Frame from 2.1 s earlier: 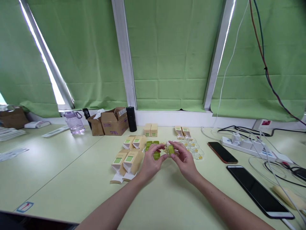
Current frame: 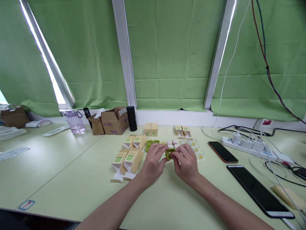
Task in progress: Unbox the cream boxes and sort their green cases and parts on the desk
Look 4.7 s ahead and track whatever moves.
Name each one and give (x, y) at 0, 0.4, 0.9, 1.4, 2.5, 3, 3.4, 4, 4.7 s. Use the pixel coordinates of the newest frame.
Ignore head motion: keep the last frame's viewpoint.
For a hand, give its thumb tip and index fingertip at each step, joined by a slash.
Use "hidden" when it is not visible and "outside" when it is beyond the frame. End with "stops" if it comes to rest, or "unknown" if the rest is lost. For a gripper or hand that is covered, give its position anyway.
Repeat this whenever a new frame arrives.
green case lid: (170, 154) (169, 153) (169, 152) (156, 141) (152, 138) (155, 140) (151, 134) (148, 156) (149, 155)
left hand: (166, 156)/(170, 148) (166, 156)/(169, 147) (165, 155)/(169, 146) (155, 145)/(152, 136) (153, 141)/(151, 143) (152, 140)/(154, 144) (151, 138)/(150, 141) (145, 156)/(145, 162) (145, 156)/(145, 162)
right hand: (175, 154)/(171, 157) (174, 154)/(170, 157) (174, 154)/(170, 157) (172, 151)/(169, 154) (168, 148)/(166, 150) (167, 172)/(165, 173) (166, 172)/(164, 173) (164, 172)/(158, 163) (160, 171)/(157, 160)

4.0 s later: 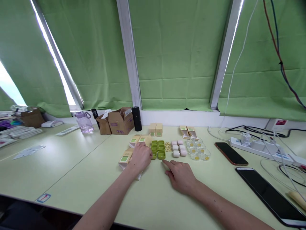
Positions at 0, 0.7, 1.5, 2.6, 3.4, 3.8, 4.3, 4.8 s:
cream cardboard box: (159, 130) (159, 130) (159, 130) (160, 130) (170, 141) (173, 164) stops
left hand: (150, 155)/(150, 161) (150, 155)/(150, 161) (149, 151)/(151, 153) (157, 134)/(159, 129) (167, 140)/(168, 135) (168, 167)/(171, 159) (164, 166)/(168, 153) (169, 171)/(170, 156)
right hand: (169, 172)/(164, 163) (166, 171)/(162, 160) (166, 171)/(162, 164) (168, 172)/(166, 167) (187, 145)/(185, 146) (183, 164)/(185, 162) (184, 162)/(185, 161) (186, 157)/(186, 157)

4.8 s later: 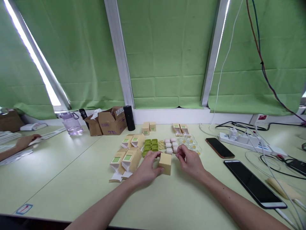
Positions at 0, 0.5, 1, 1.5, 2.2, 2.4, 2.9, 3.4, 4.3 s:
cream cardboard box: (165, 164) (165, 150) (166, 150) (166, 154) (167, 152) (167, 152) (166, 151) (164, 153) (164, 153)
left hand: (163, 169)/(163, 154) (166, 158)/(163, 146) (164, 154)/(167, 152) (164, 160)/(166, 153) (164, 160)/(165, 150) (164, 160)/(165, 145) (162, 159)/(162, 143) (160, 160)/(163, 143) (161, 158)/(165, 145)
right hand: (179, 155)/(178, 155) (172, 150)/(173, 141) (172, 157)/(172, 145) (172, 159)/(171, 148) (181, 149)/(179, 143) (185, 150)/(175, 145) (178, 153)/(171, 149) (173, 158)/(167, 154) (174, 149)/(174, 152)

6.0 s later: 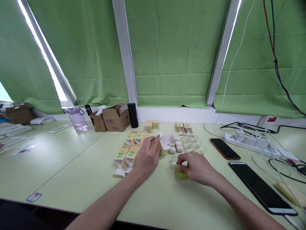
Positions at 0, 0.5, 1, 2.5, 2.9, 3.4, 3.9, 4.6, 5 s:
cream cardboard box: (161, 143) (159, 140) (160, 139) (177, 139) (178, 138) (176, 141) (177, 141) (177, 142) (178, 144)
green case lid with gold part: (182, 173) (176, 158) (176, 160) stops
left hand: (157, 149)/(160, 135) (159, 142)/(153, 132) (157, 142)/(158, 137) (173, 151)/(172, 136) (176, 148)/(174, 135) (173, 156)/(173, 138) (174, 151)/(172, 141) (173, 147)/(171, 140) (177, 154)/(171, 140)
right hand: (183, 166)/(182, 169) (177, 152)/(175, 154) (178, 157)/(174, 158) (179, 141)/(178, 141) (181, 141)/(180, 140) (180, 143)/(178, 145) (181, 142)/(181, 147) (180, 144)/(179, 149) (183, 142)/(181, 149)

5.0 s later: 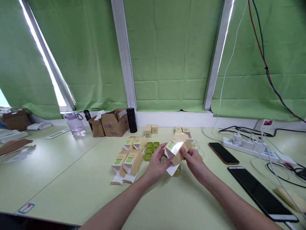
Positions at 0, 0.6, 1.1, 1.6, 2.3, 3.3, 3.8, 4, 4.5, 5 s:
cream cardboard box: (176, 149) (177, 151) (177, 151) (169, 141) (168, 143) (169, 132) (170, 133) stops
left hand: (176, 159)/(170, 145) (169, 152)/(172, 151) (173, 153)/(173, 152) (159, 147)/(162, 145) (157, 147)/(162, 145) (167, 129)/(163, 128) (169, 133)/(166, 131) (171, 133)/(168, 132) (173, 134)/(171, 132) (172, 156)/(175, 150)
right hand: (181, 147)/(179, 154) (181, 147)/(177, 146) (181, 148)/(177, 147) (181, 150)/(180, 147) (178, 153)/(178, 152) (179, 151)/(178, 151) (179, 151)/(178, 150) (179, 151)/(178, 151) (179, 151)/(178, 151) (181, 150)/(180, 149)

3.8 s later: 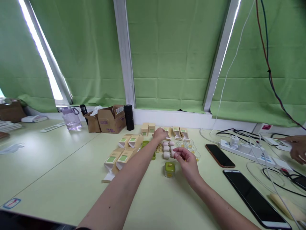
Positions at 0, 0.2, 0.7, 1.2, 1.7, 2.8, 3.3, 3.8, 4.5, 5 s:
green case lid with gold part: (170, 167) (170, 167) (170, 167) (170, 167) (168, 162) (166, 155) (165, 155) (164, 158) (159, 152) (149, 144)
clear case base: (170, 174) (170, 174) (170, 174) (170, 174) (168, 170) (169, 160) (169, 159) (168, 159) (169, 157) (182, 160)
left hand: (166, 132)/(164, 131) (168, 133)/(165, 131) (170, 133)/(168, 131) (167, 156)/(170, 151) (165, 169)/(170, 160) (161, 152)/(163, 152) (163, 153)/(164, 151) (161, 154)/(162, 157) (156, 148)/(156, 151) (147, 140)/(148, 144)
right hand: (174, 152)/(173, 151) (174, 152)/(173, 151) (174, 152)/(173, 151) (176, 151)/(176, 150) (172, 155)/(172, 154) (173, 157)/(170, 156) (170, 161)/(172, 149) (164, 166)/(168, 151) (167, 164)/(169, 149) (177, 159)/(176, 161)

